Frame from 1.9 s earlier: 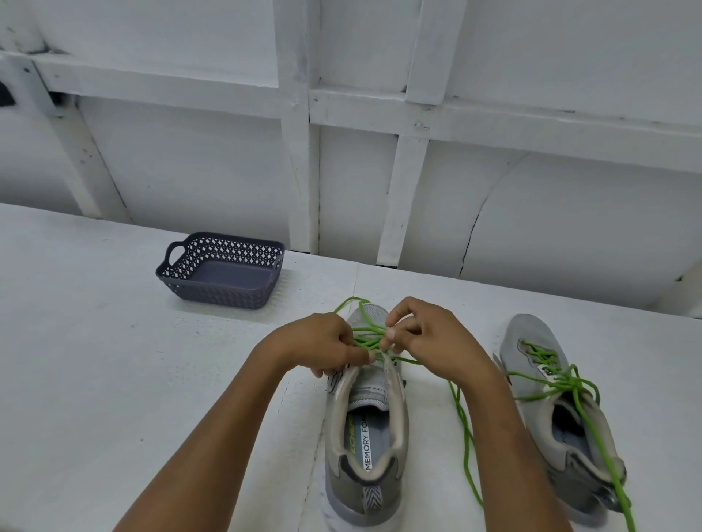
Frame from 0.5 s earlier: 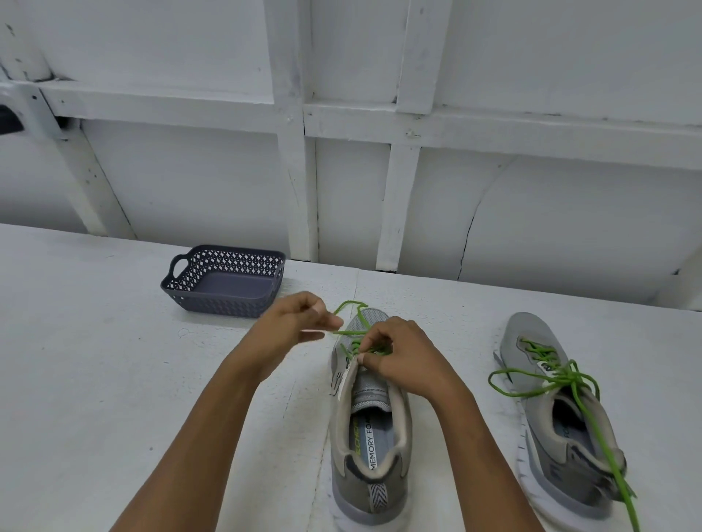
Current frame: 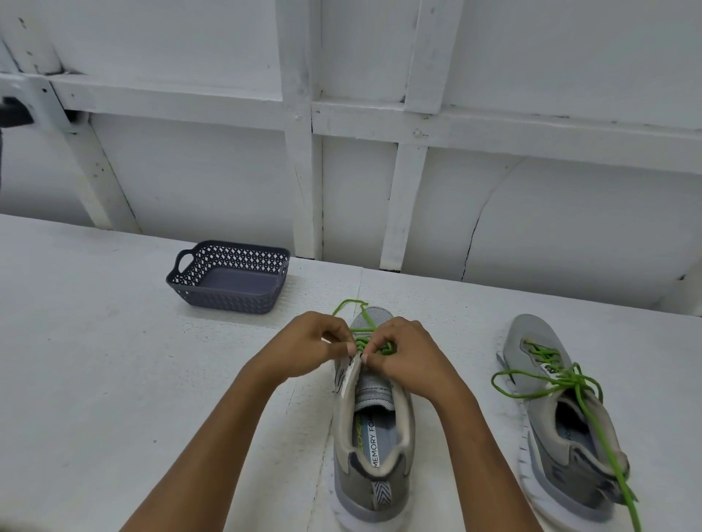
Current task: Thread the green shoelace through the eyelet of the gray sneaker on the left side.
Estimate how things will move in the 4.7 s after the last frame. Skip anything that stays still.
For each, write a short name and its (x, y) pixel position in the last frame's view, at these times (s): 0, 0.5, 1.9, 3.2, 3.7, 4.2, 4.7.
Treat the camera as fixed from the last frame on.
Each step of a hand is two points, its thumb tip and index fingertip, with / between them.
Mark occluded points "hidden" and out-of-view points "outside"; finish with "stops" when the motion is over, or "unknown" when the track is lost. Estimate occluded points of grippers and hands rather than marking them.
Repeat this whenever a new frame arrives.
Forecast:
green shoelace: (363, 340) (367, 344) (370, 346) (379, 343) (370, 345) stops
left hand: (354, 348)/(353, 350) (341, 356)/(337, 363) (313, 308)/(314, 317) (364, 352)/(369, 354) (352, 353)/(352, 356) (341, 359)/(340, 372) (317, 337)/(307, 333)
right hand: (362, 357)/(362, 359) (378, 343)/(389, 331) (392, 347)/(396, 371) (388, 354)/(396, 356) (393, 355)/(399, 358) (400, 349)/(410, 369) (383, 346)/(399, 358)

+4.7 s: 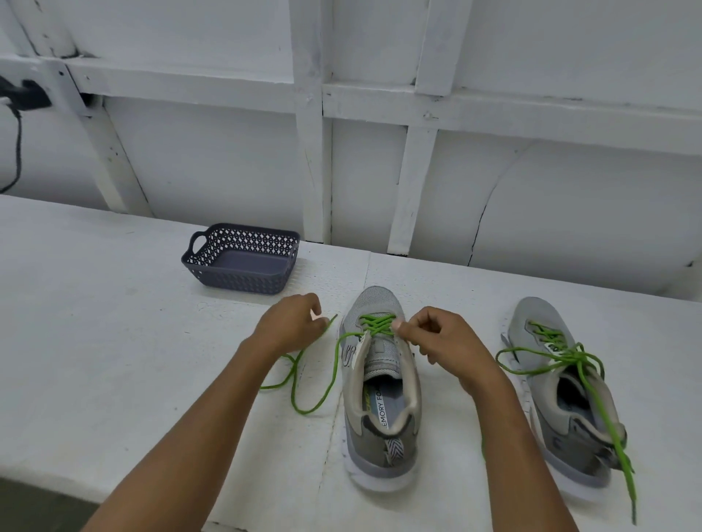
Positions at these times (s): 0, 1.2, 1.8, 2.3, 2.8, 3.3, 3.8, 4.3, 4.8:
green shoelace: (375, 325) (394, 324) (390, 331) (382, 323) (380, 322) (388, 325) (390, 324) (397, 327) (396, 334)
left hand: (327, 316)/(317, 312) (397, 329)/(392, 336) (384, 337)/(395, 329) (346, 275)/(352, 276) (359, 270)/(352, 286) (386, 334)/(382, 321) (379, 332)/(382, 330) (387, 337)/(389, 336) (384, 340)/(391, 332)
right hand: (391, 323)/(406, 335) (413, 333)/(408, 342) (436, 326)/(433, 327) (432, 323)/(436, 334) (417, 338)/(425, 344) (419, 325)/(423, 334) (409, 334)/(414, 342) (406, 337)/(412, 342) (411, 343)/(416, 339)

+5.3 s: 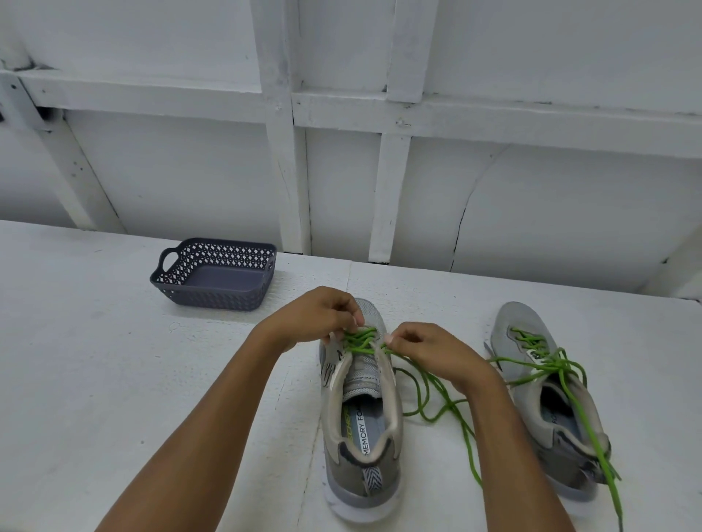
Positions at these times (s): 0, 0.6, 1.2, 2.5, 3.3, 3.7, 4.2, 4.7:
green shoelace: (362, 342) (373, 330) (380, 338) (355, 342) (345, 344) stops
left hand: (349, 324)/(359, 326) (406, 274)/(389, 295) (398, 272)/(398, 284) (339, 348)/(337, 359) (332, 352)/(335, 360) (331, 352)/(336, 356) (329, 365)/(334, 360) (333, 359)/(335, 358)
right hand: (382, 335)/(387, 351) (439, 248)/(451, 285) (411, 266)/(426, 301) (368, 344)/(365, 352) (350, 348)/(348, 352) (352, 355)/(350, 359) stops

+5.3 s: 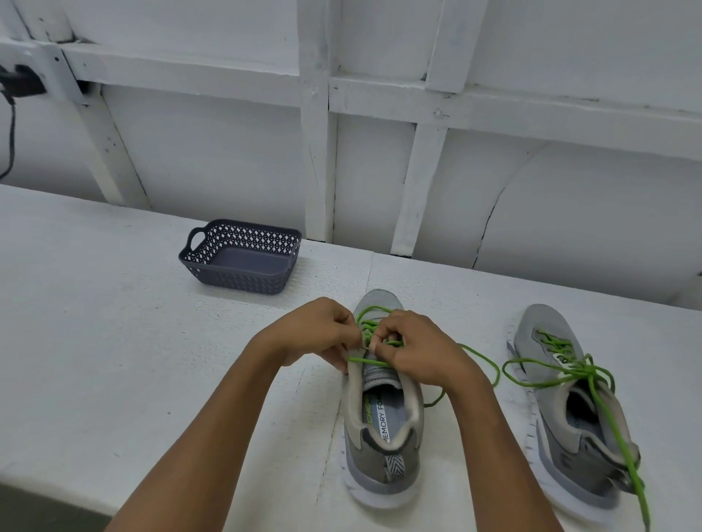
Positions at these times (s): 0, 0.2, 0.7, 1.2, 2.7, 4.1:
green shoelace: (367, 331) (365, 333) (364, 330) (370, 335) (382, 331) (371, 331)
left hand: (353, 342)/(355, 348) (344, 343)/(351, 350) (351, 342)/(356, 351) (333, 324)/(338, 331) (343, 321)/(346, 325) (361, 345)/(361, 346)
right hand: (372, 341)/(373, 347) (374, 341)/(374, 347) (369, 340)/(376, 352) (370, 352)/(375, 333) (395, 347)/(412, 355) (379, 347)/(379, 342)

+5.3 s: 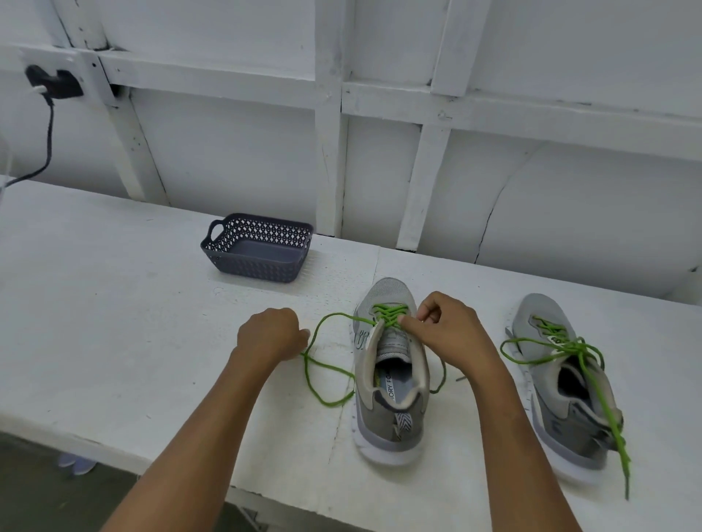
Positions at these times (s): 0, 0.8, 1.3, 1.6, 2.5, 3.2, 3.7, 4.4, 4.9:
green shoelace: (384, 316) (404, 320) (412, 325) (413, 328) (396, 312) (400, 317) (400, 318) (404, 316) (409, 317)
left hand: (306, 326)/(287, 329) (398, 307)/(404, 305) (406, 321)/(405, 326) (412, 322)/(411, 329) (366, 279)/(370, 273) (389, 323)/(384, 315) (390, 328)/(389, 316) (397, 324)/(395, 321) (405, 326)/(402, 323)
right hand: (402, 318)/(418, 320) (421, 331)/(421, 338) (420, 328)/(418, 333) (426, 325)/(418, 331) (437, 322)/(437, 335) (462, 299)/(469, 314) (434, 318)/(438, 327) (423, 330)/(422, 333) (422, 328)/(424, 330)

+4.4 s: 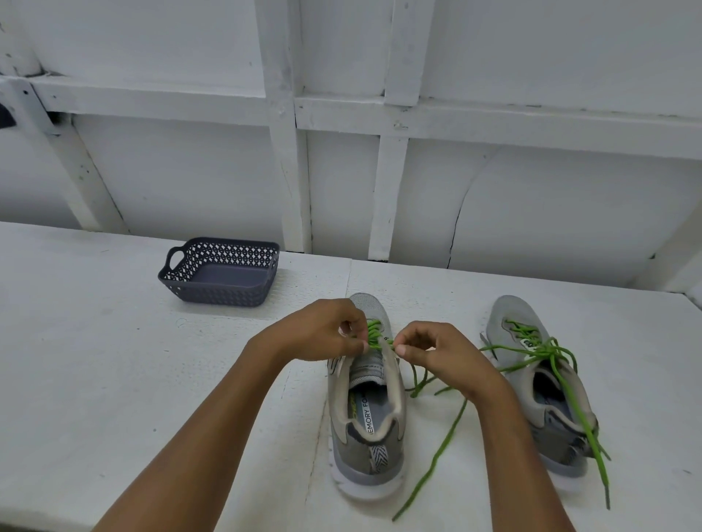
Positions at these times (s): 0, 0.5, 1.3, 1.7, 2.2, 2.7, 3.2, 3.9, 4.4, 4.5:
left hand: (367, 345)/(366, 341) (376, 347)/(373, 343) (374, 345)/(376, 343) (363, 351)/(370, 326) (364, 313)/(362, 317) (420, 282)/(416, 292) (414, 278)/(417, 253) (346, 252)/(342, 265) (366, 336)/(338, 339) (361, 345)/(337, 353)
right hand: (396, 348)/(394, 351) (394, 346)/(395, 348) (392, 350)/(392, 351) (401, 357)/(401, 354) (381, 325)/(393, 346) (440, 249)/(431, 279) (435, 246)/(449, 280) (451, 259)/(454, 276) (390, 317)/(387, 308) (385, 326)/(380, 321)

